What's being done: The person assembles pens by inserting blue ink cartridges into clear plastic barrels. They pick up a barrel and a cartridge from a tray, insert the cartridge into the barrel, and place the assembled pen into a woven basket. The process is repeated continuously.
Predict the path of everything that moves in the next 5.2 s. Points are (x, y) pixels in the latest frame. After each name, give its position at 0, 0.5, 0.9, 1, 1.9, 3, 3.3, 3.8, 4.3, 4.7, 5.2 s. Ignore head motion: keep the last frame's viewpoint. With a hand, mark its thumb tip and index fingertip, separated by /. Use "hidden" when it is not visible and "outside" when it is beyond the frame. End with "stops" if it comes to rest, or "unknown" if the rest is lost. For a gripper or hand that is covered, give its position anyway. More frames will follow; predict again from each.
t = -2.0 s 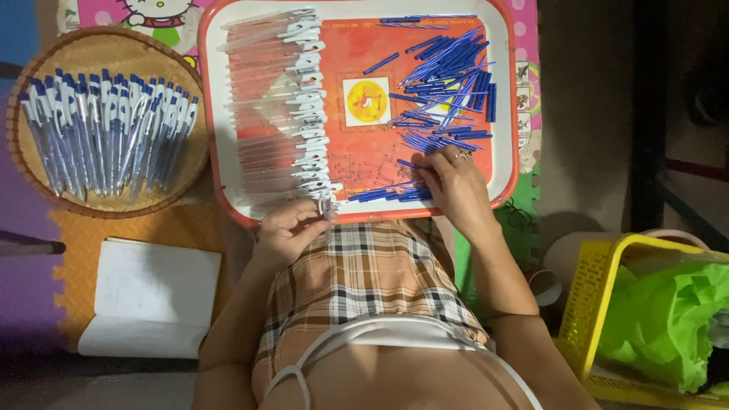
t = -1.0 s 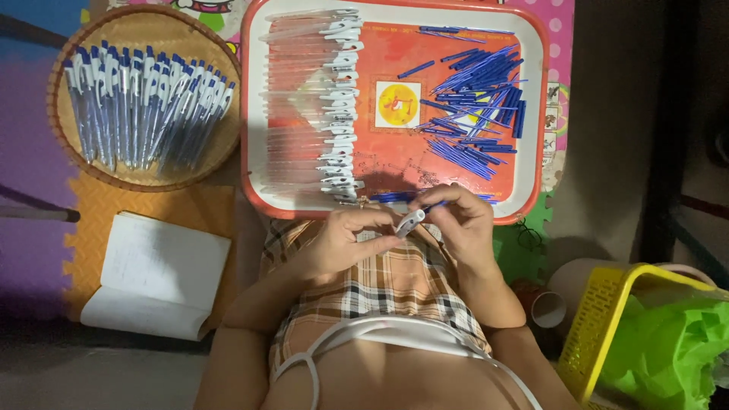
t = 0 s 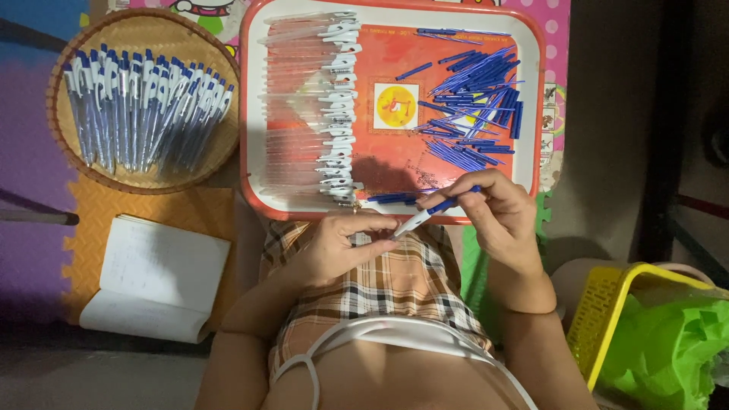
clear pen barrel with white clip: (399, 232) (400, 229) (396, 223) (399, 214) hidden hidden hidden hidden hidden hidden hidden
blue pen plunger tube: (451, 202) (437, 190) (429, 178) (427, 176) hidden hidden hidden hidden hidden hidden hidden
thin blue ink cartridge: hidden hidden hidden hidden hidden hidden hidden hidden hidden (472, 194) (464, 219)
small metal spring: hidden hidden hidden hidden hidden hidden hidden hidden hidden (388, 194) (387, 221)
left hand: (393, 247)/(400, 226) (402, 241)/(406, 215) (404, 232)/(401, 205) (405, 227)/(402, 201) (244, 181)/(235, 156) (128, 119)/(115, 107) (321, 149)/(323, 143) (394, 165)/(392, 169) (401, 201)/(416, 195) (389, 195)/(392, 189) (391, 226)/(387, 205)
right hand: (460, 195)/(450, 194) (435, 197)/(420, 175) (430, 204)/(422, 174) (420, 207)/(424, 161) (436, 188)/(441, 155) (443, 188)/(443, 169) (506, 189)/(486, 191) (504, 190)/(484, 190) (476, 118)/(470, 117) (468, 189)/(453, 178) (478, 218)/(490, 215)

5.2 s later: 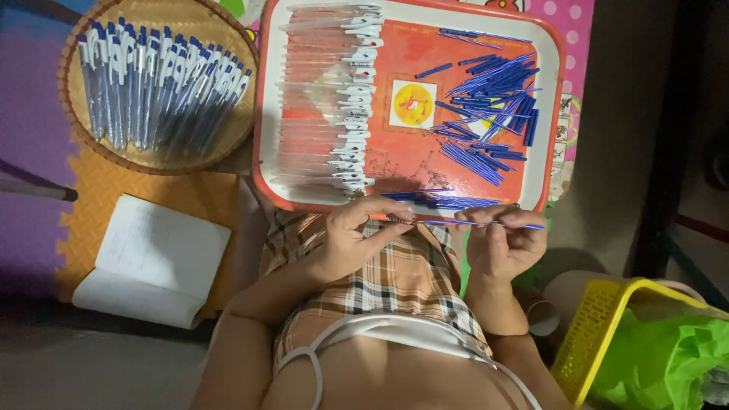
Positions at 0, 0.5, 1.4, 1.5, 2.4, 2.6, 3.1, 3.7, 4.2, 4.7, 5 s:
thin blue ink cartridge: (481, 224) (451, 223) (457, 194) (454, 190) (407, 192) hidden hidden hidden hidden hidden hidden
clear pen barrel with white clip: hidden hidden hidden hidden (362, 206) (355, 197) (351, 197) (356, 194) (427, 204) (420, 217) (421, 224)
blue pen plunger tube: hidden hidden hidden hidden hidden hidden hidden (504, 163) (482, 209) (491, 213) (489, 213)
small metal spring: (406, 221) (423, 224) hidden hidden hidden hidden hidden hidden hidden hidden hidden
left hand: (409, 225)/(407, 204) (417, 228)/(419, 224) (334, 172)/(340, 162) (339, 171)/(346, 161) (369, 215)/(371, 193) (359, 206)/(356, 189) (354, 207)/(348, 190) (360, 206)/(355, 183) (440, 221)/(438, 189) (433, 227)/(425, 203) (430, 232)/(425, 210)
right hand: (496, 224)/(508, 222) (452, 221)/(451, 218) (475, 194)/(468, 189) (476, 193)/(471, 186) (394, 196)/(395, 174) (372, 190)/(379, 160) (486, 177)/(484, 164) (506, 174)/(511, 165) (473, 217)/(480, 208) (510, 215)/(502, 203) (511, 215)/(506, 201)

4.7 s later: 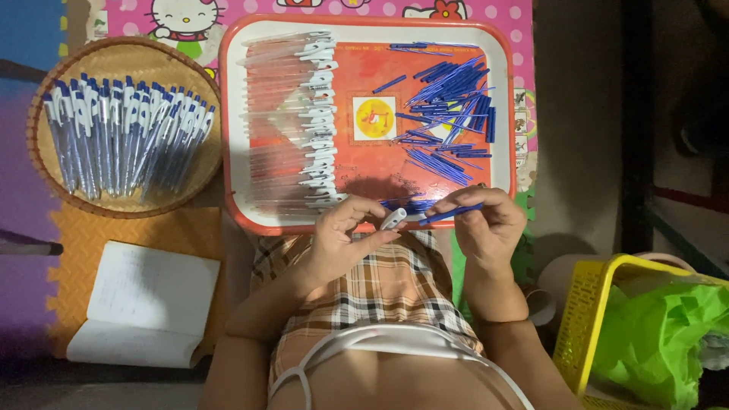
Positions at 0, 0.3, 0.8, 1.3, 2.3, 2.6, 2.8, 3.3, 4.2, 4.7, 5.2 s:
clear pen barrel with white clip: (386, 225) (388, 233) (388, 231) (387, 224) (394, 240) (401, 226) (396, 222) (414, 208) (346, 194) (72, 138) hidden
blue pen plunger tube: (451, 213) (448, 213) (440, 211) (424, 201) (428, 193) (430, 191) (417, 196) (401, 183) (377, 163) hidden hidden
left hand: (400, 234)/(388, 211) (398, 239)/(390, 218) (400, 232)/(399, 217) (400, 225)/(399, 210) (399, 251)/(417, 220) (401, 240)/(403, 206) (396, 228)/(399, 210) (395, 210)/(404, 192) (347, 204)/(351, 177) (80, 130)/(63, 112) (220, 121)/(218, 104)
right hand: (468, 212)/(460, 202) (468, 212)/(462, 199) (446, 213)/(440, 198) (423, 201)/(409, 192) (429, 209)/(407, 175) (386, 230)/(397, 169) (372, 229)/(368, 210) (427, 201)/(389, 224) (415, 202)/(411, 182) (401, 203)/(394, 195) (406, 208)/(395, 204)

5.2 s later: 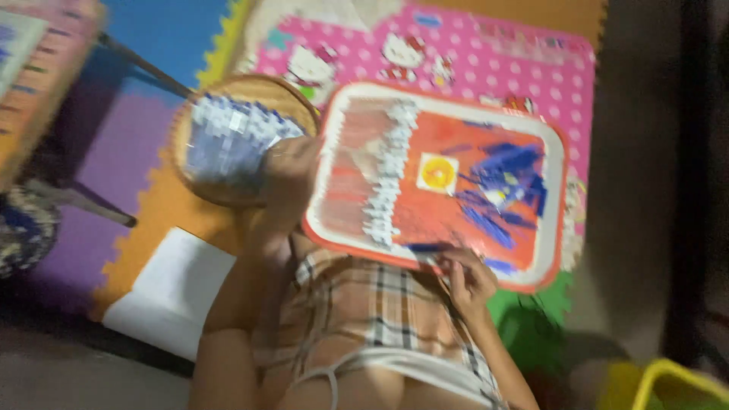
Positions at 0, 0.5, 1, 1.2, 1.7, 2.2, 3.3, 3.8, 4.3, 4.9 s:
thin blue ink cartridge: hidden hidden hidden hidden (497, 206) (506, 256) (486, 261) (484, 265) (467, 268) (458, 259)
small metal spring: hidden hidden hidden hidden hidden (433, 239) (435, 247) (441, 256) hidden hidden
left hand: (318, 153)/(320, 140) (419, 231)/(419, 227) (418, 227)/(425, 225) (428, 232)/(431, 231) (434, 245)/(441, 240) (423, 239)/(420, 234) (428, 250)/(428, 243) (434, 259)/(435, 251) (439, 264)/(433, 254) (443, 276)/(446, 247)
right hand: (453, 258)/(443, 253) (461, 270)/(450, 264) (494, 203)/(495, 191) (509, 191)/(505, 185) (499, 214)/(498, 207) (504, 259)/(492, 252) (484, 267)/(478, 260) (487, 268)/(479, 260) (462, 271)/(450, 267) (474, 260)/(466, 256)

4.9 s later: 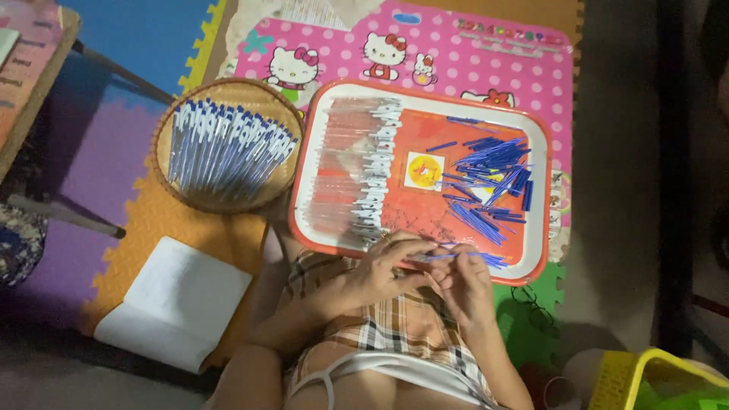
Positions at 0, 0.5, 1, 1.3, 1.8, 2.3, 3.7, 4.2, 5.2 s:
thin blue ink cartridge: (447, 256) (478, 249) (482, 240) (480, 245) (417, 229) hidden hidden hidden hidden
clear pen barrel with white clip: hidden hidden (396, 205) (399, 218) (390, 254) (380, 252) (413, 255) (407, 248) (407, 248)
blue pen plunger tube: hidden hidden hidden hidden hidden hidden (464, 263) (447, 269) (459, 224)
left hand: (431, 273)/(433, 244) (345, 157)/(348, 160) (378, 198)/(398, 196) (383, 212)/(398, 213) (385, 270)/(389, 251) (380, 269)/(384, 252) (410, 273)/(413, 265) (410, 268)/(413, 253) (402, 257)/(417, 245)
right hand: (462, 257)/(455, 252) (490, 251)/(481, 245) (484, 241)/(475, 237) (469, 244)/(460, 238) (404, 241)/(421, 203) (417, 241)/(415, 217) (465, 260)/(456, 249) (439, 273)/(440, 265) (480, 221)/(473, 215)

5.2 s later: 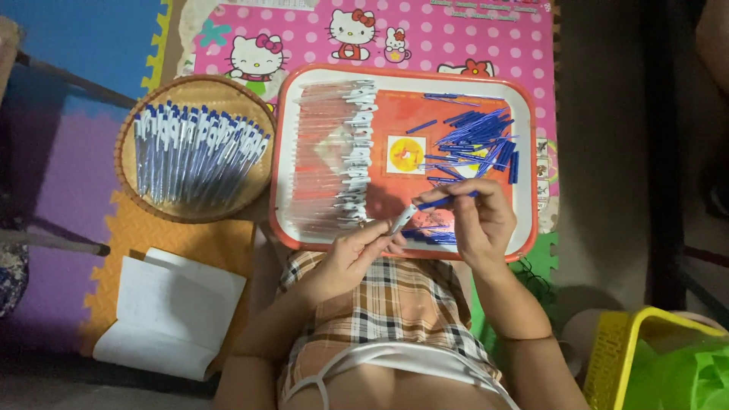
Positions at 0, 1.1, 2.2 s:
clear pen barrel with white clip: (394, 230) (408, 236) (408, 250)
blue pen plunger tube: (444, 200) (438, 190) (449, 238)
left hand: (390, 240)/(404, 226) (401, 246)/(419, 228) (390, 261)/(405, 242)
right hand: (466, 196)/(457, 190) (460, 204)/(445, 169) (458, 232)/(411, 234)

